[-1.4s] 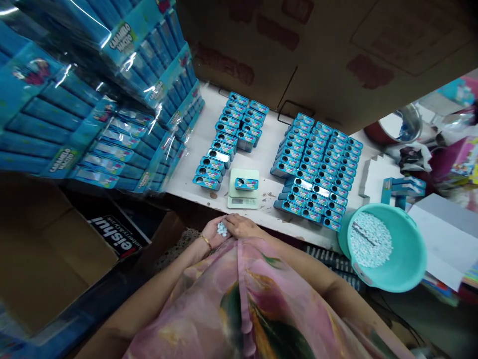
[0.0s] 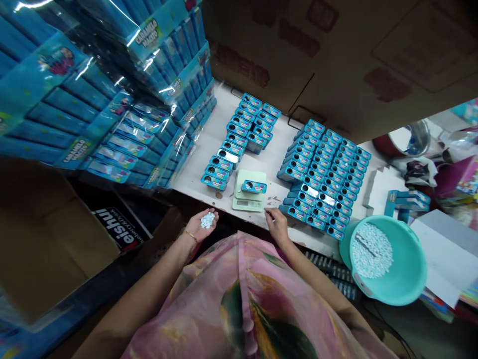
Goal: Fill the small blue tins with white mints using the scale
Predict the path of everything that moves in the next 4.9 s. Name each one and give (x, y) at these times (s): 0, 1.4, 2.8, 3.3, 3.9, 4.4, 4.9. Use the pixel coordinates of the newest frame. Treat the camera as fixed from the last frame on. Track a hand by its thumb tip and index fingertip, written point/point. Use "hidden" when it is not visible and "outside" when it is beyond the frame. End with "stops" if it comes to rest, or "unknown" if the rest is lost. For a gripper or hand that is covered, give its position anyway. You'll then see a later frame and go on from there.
small blue tin: (254, 186) (253, 185) (258, 146) stops
small blue tin: (293, 173) (293, 173) (257, 190) (257, 190) (257, 190) (257, 190) (256, 167)
handful of white mints: (208, 220) (210, 223) (215, 221) (209, 224) (216, 225) (230, 229) (212, 219)
left hand: (210, 211)/(212, 210) (212, 214)/(214, 213) (217, 212)/(220, 211) (211, 214)/(214, 212) (217, 217)/(221, 213) (234, 220)/(238, 218) (217, 211)/(219, 209)
right hand: (267, 214)/(263, 210) (250, 194)/(249, 186) (259, 194)/(255, 193) (282, 207)/(277, 203) (261, 217)/(256, 215) (244, 224)/(240, 218) (261, 175)/(261, 163)

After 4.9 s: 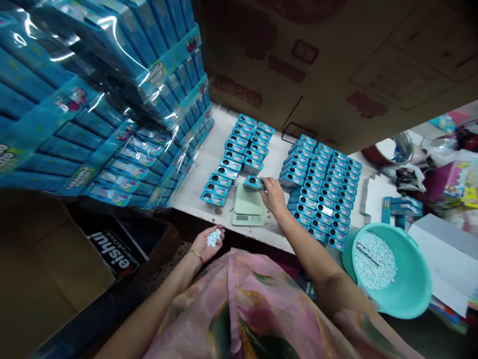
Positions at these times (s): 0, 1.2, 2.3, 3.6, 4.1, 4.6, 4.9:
small blue tin: (255, 182) (253, 164) stops
small blue tin: (292, 177) (261, 202) (253, 197) (279, 207) (274, 206) (280, 208) (280, 208)
handful of white mints: (214, 237) hidden (229, 219) (240, 236) (249, 211) (254, 212) (256, 214)
right hand: (260, 190)/(259, 178) (245, 219)/(243, 216) (263, 226)/(262, 214) (277, 222)/(280, 210) (276, 217)/(270, 204) (280, 218)/(272, 207) (281, 218)/(274, 207)

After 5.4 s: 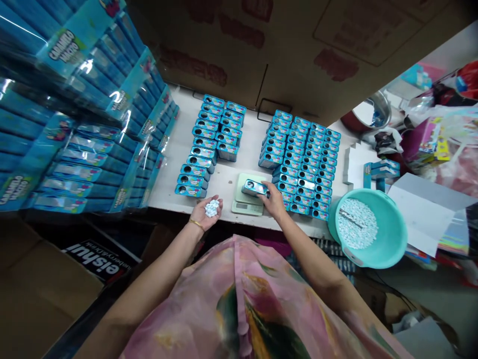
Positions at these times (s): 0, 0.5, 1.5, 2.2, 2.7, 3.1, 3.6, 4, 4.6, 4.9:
small blue tin: (255, 187) (254, 190) (252, 190) (248, 191) (224, 160) stops
small blue tin: (272, 158) (272, 158) (272, 158) (272, 158) (272, 158) (268, 157) (251, 189) stops
handful of white mints: (212, 208) (209, 228) (198, 228) (229, 200) (213, 210) (202, 214) (213, 217) (210, 219) (288, 206) hidden
left hand: (213, 200)/(217, 196) (208, 219)/(213, 215) (197, 220)/(202, 215) (231, 190)/(233, 189) (214, 200)/(218, 197) (203, 205)/(207, 202) (213, 207)/(217, 205) (210, 210)/(214, 207) (293, 196)/(299, 197) (353, 202)/(358, 211)
right hand: (259, 194)/(261, 182) (273, 214)/(269, 208) (254, 197)/(257, 181) (250, 198)/(243, 186) (230, 168)/(227, 156) (262, 161)/(260, 156) (254, 191)/(251, 191) (273, 196)/(273, 186) (284, 241)/(280, 236) (296, 243)/(291, 237)

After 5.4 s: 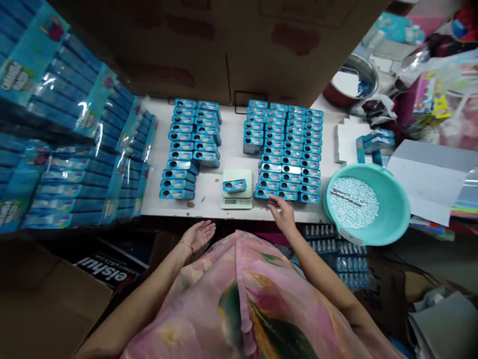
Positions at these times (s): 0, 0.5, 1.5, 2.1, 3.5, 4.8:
small blue tin: (235, 185) (236, 185) (222, 189) (234, 183) stops
handful of white mints: hidden hidden (214, 195) (200, 213) (200, 217) (186, 224)
left hand: (206, 223)/(211, 221) (196, 215)/(200, 212) (216, 184)/(219, 181) (201, 205)/(204, 200) (200, 210)/(205, 204) (186, 217)/(191, 209)
right hand: (270, 205)/(268, 198) (246, 189)/(244, 178) (228, 195)/(219, 188) (246, 190)/(243, 173) (224, 199)/(220, 189) (251, 185)/(249, 176)

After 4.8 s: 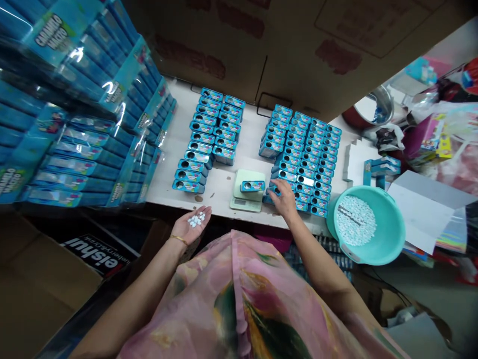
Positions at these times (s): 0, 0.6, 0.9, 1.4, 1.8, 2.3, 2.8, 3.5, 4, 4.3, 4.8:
small blue tin: (252, 186) (231, 173) (221, 162) stops
small blue tin: (272, 147) (272, 147) (272, 147) (259, 160) (247, 188) (250, 188) stops
handful of white mints: (196, 219) (185, 222) (179, 222) (190, 220) (205, 218) (217, 231) (220, 234) (222, 235) (215, 228) (209, 225) (211, 222)
left hand: (198, 212)/(203, 205) (185, 215)/(191, 206) (180, 214)/(185, 205) (190, 213)/(195, 204) (208, 210)/(213, 203) (220, 221)/(224, 219) (223, 224)/(228, 225) (228, 226)/(233, 224) (216, 222)/(222, 217) (210, 218)/(217, 211) (212, 214)/(218, 208)
right hand: (270, 190)/(269, 181) (236, 178)/(235, 166) (234, 163)/(233, 154) (264, 164)/(260, 164) (245, 199)/(242, 192) (222, 230)/(220, 228) (223, 233)/(222, 231) (228, 237)/(228, 235) (260, 197)/(261, 182) (258, 193)/(256, 181) (257, 192)/(256, 182)

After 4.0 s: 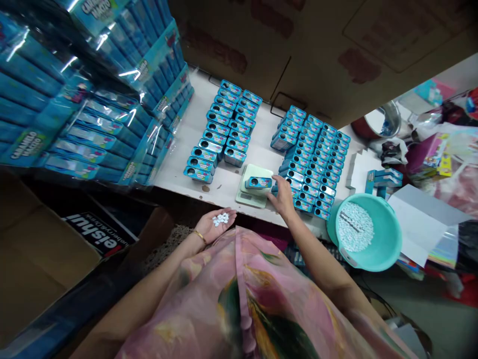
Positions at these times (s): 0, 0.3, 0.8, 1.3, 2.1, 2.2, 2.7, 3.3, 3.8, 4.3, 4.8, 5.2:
small blue tin: (260, 182) (259, 182) (259, 182) (227, 164) stops
small blue tin: (285, 139) (285, 139) (285, 139) (285, 139) (269, 157) (262, 173) (260, 183) stops
handful of white mints: (221, 218) (216, 215) (218, 212) (214, 207) (203, 212) (208, 211) (223, 214) (227, 221) (236, 203) (225, 203) (224, 222) (226, 222)
left hand: (223, 212)/(229, 208) (218, 207)/(225, 201) (220, 204)/(226, 199) (215, 200)/(221, 195) (206, 204)/(211, 199) (210, 203)/(216, 198) (225, 206)/(231, 202) (232, 213)/(237, 211) (241, 194)/(246, 190) (228, 196)/(235, 191) (230, 209)/(232, 211) (232, 213)/(235, 211)
right hand: (268, 192)/(271, 178) (266, 189)/(265, 177) (265, 187)/(265, 178) (234, 172)/(234, 163) (278, 163)/(272, 160) (269, 176)/(262, 173) (255, 206)/(250, 200) (232, 224)/(231, 222) (251, 197)/(247, 194) (266, 181)/(260, 178) (228, 226)/(225, 222) (229, 226)/(228, 223)

